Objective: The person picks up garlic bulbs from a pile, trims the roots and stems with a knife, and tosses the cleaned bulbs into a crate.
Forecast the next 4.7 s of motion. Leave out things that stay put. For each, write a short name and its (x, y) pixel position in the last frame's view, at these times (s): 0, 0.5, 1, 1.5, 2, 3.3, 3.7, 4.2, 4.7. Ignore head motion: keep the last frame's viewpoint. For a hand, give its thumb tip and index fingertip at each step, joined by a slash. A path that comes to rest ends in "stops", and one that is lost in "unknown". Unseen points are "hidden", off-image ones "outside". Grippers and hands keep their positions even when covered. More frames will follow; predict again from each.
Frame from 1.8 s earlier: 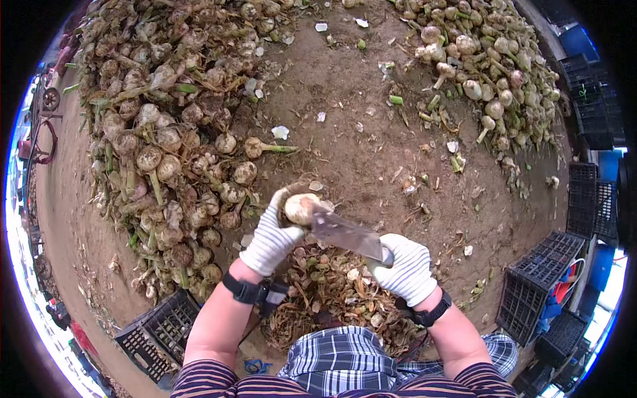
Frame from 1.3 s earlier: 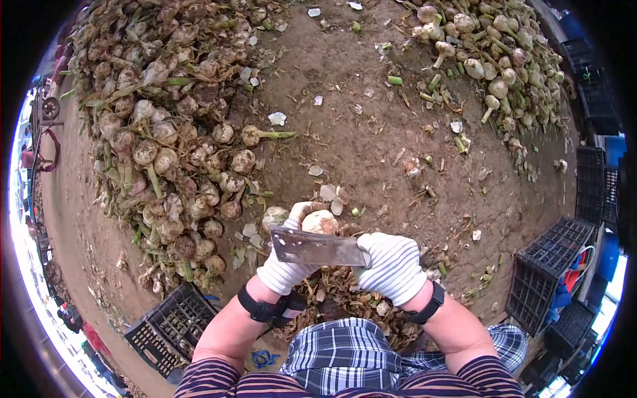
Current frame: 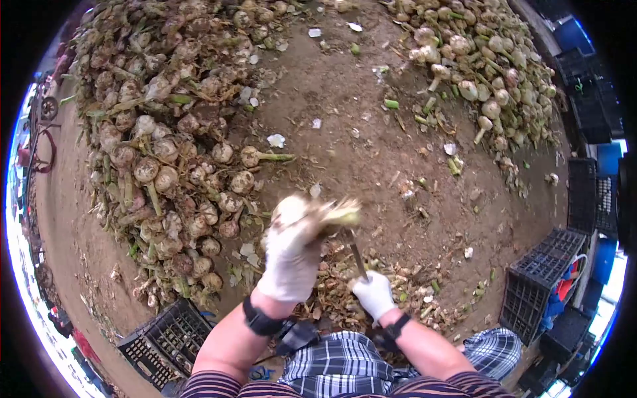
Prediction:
broad-bladed knife: (356, 257) (390, 227) (384, 234) (334, 259) (393, 228) (390, 221) (330, 258) (379, 240) (352, 238)
garlic bulb: (293, 213) (429, 215) (540, 214) stops
garlic bulb: (250, 156) (284, 170) (322, 187) (324, 231) (316, 236) (441, 161) stops
garlic bulb: (242, 182) (242, 182) (242, 182) (242, 182) (242, 182) (247, 185) (318, 230) (323, 243) (317, 264)
left hand: (332, 218)/(330, 203) (265, 163)/(250, 150) (316, 198)/(315, 174) (332, 234)/(332, 220) (336, 256)/(317, 220) (252, 201)/(243, 170) (322, 240)/(323, 217) (344, 264)/(327, 214) (320, 253)/(325, 234)
right hand: (354, 279)/(356, 280) (381, 262)/(382, 259) (392, 251)/(394, 251) (375, 265)/(375, 260) (399, 249)/(402, 248) (391, 255)/(392, 257) (367, 266)/(367, 258) (395, 260)/(396, 254) (376, 264)/(376, 261)

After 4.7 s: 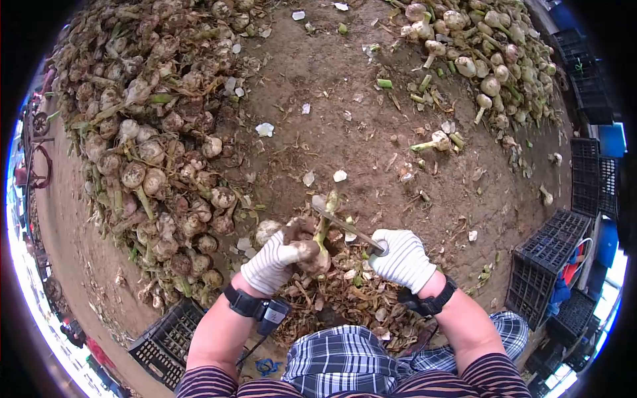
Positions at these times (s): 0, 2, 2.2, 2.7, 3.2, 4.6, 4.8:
broad-bladed knife: (348, 228) (404, 230) (396, 208) (346, 251) (397, 211) (392, 202) (360, 199)
garlic bulb: (313, 259) (495, 148) stops
garlic bulb: (268, 233) (322, 284) (291, 218) (285, 219) (420, 110) stops
garlic bulb: (223, 197) (223, 197) (223, 197) (223, 197) hidden (286, 207) (278, 200)
left hand: (312, 249)/(318, 226) (345, 300)/(338, 256) (309, 246)/(289, 195) (256, 238)/(303, 207) (231, 215)/(214, 181) (292, 213)/(293, 200) (306, 206)/(296, 196)
right hand: (375, 254)/(376, 251) (411, 241)/(409, 236) (400, 239)/(399, 241) (353, 272)/(352, 274) (387, 250)/(391, 250) (383, 242)/(382, 241) (340, 245)/(341, 241)

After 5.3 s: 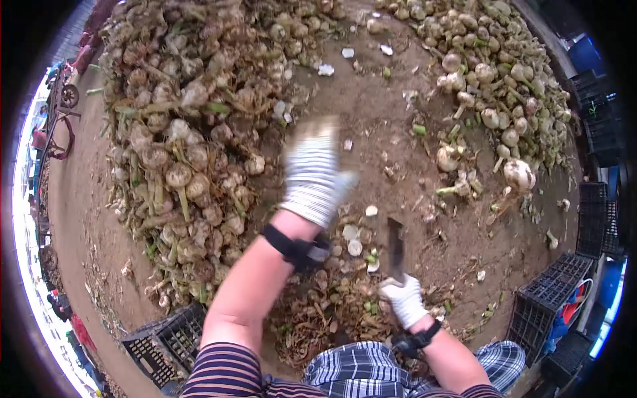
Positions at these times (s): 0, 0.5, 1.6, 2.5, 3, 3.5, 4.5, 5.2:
broad-bladed knife: (396, 249) (403, 257) (405, 249) (407, 243) (331, 278) (329, 293) hidden (361, 267)
garlic bulb: hidden (313, 203) (325, 235) (494, 193) stops
garlic bulb: (275, 251) (275, 251) (275, 251) (289, 253) (296, 254) (327, 273) (457, 176) hidden
garlic bulb: hidden hidden hidden hidden hidden (285, 257) (285, 257) (316, 247)
left hand: (352, 168)/(333, 116) (322, 215)/(321, 191) (353, 257)/(343, 221) (296, 237)/(262, 212) (310, 269)/(297, 239) (337, 287)/(336, 275) (383, 259)/(378, 220) (326, 258)/(312, 234)
right hand: (381, 287)/(382, 285) (404, 273)/(407, 272) (409, 278)/(411, 277) (407, 278)/(407, 279) (367, 285)/(369, 281) (366, 295)/(367, 288) (369, 303)/(370, 302) (388, 286)/(388, 285)

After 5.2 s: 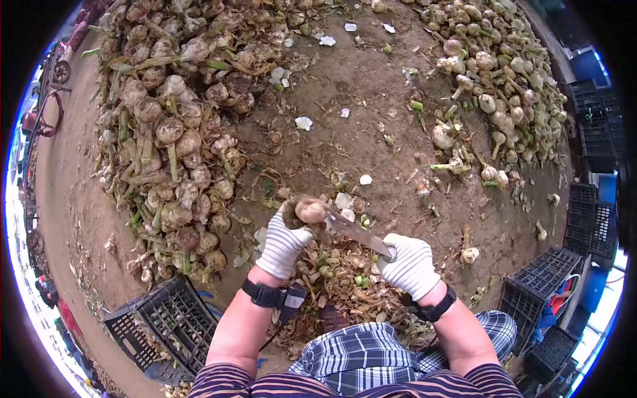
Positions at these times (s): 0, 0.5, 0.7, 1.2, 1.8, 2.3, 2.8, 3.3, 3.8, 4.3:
broad-bladed knife: (356, 234) (341, 252) (329, 255) (406, 238) (378, 201) (392, 218) (390, 225) (348, 245) (330, 251) (408, 214)
garlic bulb: (310, 210) (334, 223) (334, 226) (325, 222) (310, 205) (469, 141) stops
garlic bulb: hidden hidden hidden hidden hidden hidden (278, 194) (319, 215) (329, 227) (313, 213)
left hand: (320, 222)/(306, 197) (340, 231)/(340, 207) (343, 235)/(342, 215) (351, 243)/(333, 199) (326, 204)/(319, 201) (350, 163)/(331, 98) (279, 212)/(282, 174) (333, 222)/(329, 195) (335, 221)/(345, 217) (342, 241)/(319, 186)
right hand: (384, 254)/(385, 253) (378, 259)/(383, 255) (369, 257)/(374, 254) (407, 250)/(409, 248) (361, 245)/(362, 245) (379, 263)/(381, 260) (384, 262)/(387, 262) (382, 258)/(388, 255) (368, 261)/(366, 255) (406, 249)/(407, 249)

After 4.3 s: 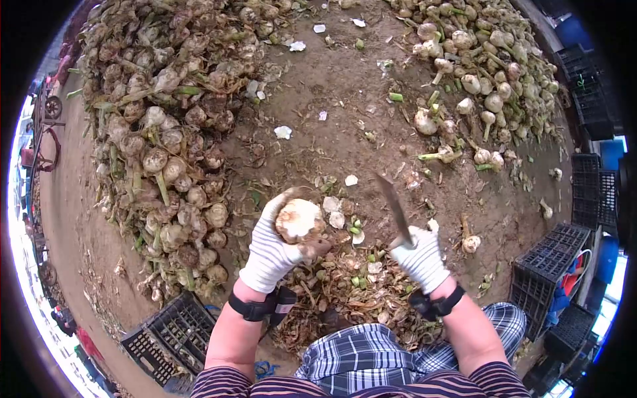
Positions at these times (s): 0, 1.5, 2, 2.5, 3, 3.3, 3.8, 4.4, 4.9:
broad-bladed knife: (395, 211) (322, 257) (391, 243) (372, 255) (395, 218) (344, 241) (360, 236) (371, 238) (387, 237)
garlic bulb: (300, 220) (433, 103) stops
garlic bulb: hidden (313, 231) (300, 222) (307, 244) (386, 230) (447, 215) stops
garlic bulb: (216, 215) (216, 215) (216, 215) (216, 215) (252, 217) (281, 218) (336, 279) (317, 256) (519, 185)
left hand: (321, 248)/(293, 196) (326, 242)/(318, 218) (321, 239)/(298, 205) (319, 247)/(318, 232) (226, 214)/(210, 185) (295, 233)/(277, 201) (350, 271)/(348, 251) (315, 243)/(327, 225) (373, 176)/(347, 116)
right hand: (396, 247)/(397, 246) (362, 264)/(367, 259) (393, 252)/(396, 251) (375, 264)/(377, 260) (401, 252)/(404, 252) (377, 256)/(376, 252) (389, 259)/(386, 252) (380, 260)/(382, 257) (391, 258)/(394, 258)

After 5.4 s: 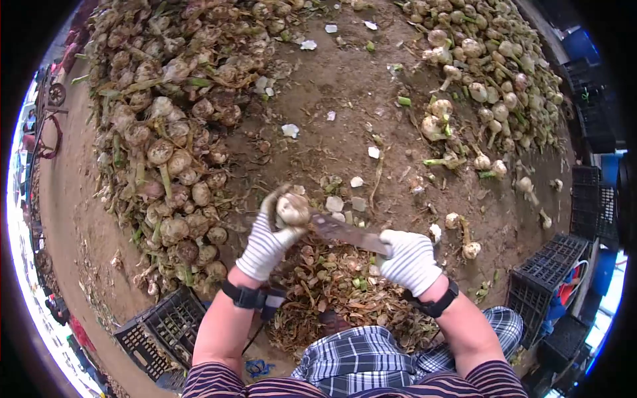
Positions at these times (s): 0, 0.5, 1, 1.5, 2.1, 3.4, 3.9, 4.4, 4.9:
broad-bladed knife: (348, 235) (327, 261) (386, 227) (350, 237) (396, 220) (334, 266) (394, 225) (386, 264) (395, 230)
garlic bulb: (293, 209) (328, 237) (302, 216) (322, 241) (466, 171) stops
garlic bulb: hidden hidden hidden hidden hidden (339, 241) (304, 222) (316, 254) hidden
left hand: (303, 224)/(283, 188) (329, 244)/(337, 225) (323, 239)/(303, 196) (336, 241)/(338, 228) (198, 167)/(160, 148) (353, 255)/(347, 230) (328, 247)/(308, 199) (336, 261)/(338, 240) (296, 212)/(317, 190)
right hand: (383, 255)/(384, 248) (366, 266)/(368, 260) (391, 257)/(394, 258) (376, 262)/(379, 257) (401, 254)/(404, 253) (370, 272)/(375, 267) (402, 257)/(405, 256) (387, 275)/(389, 274) (400, 263)/(402, 266)

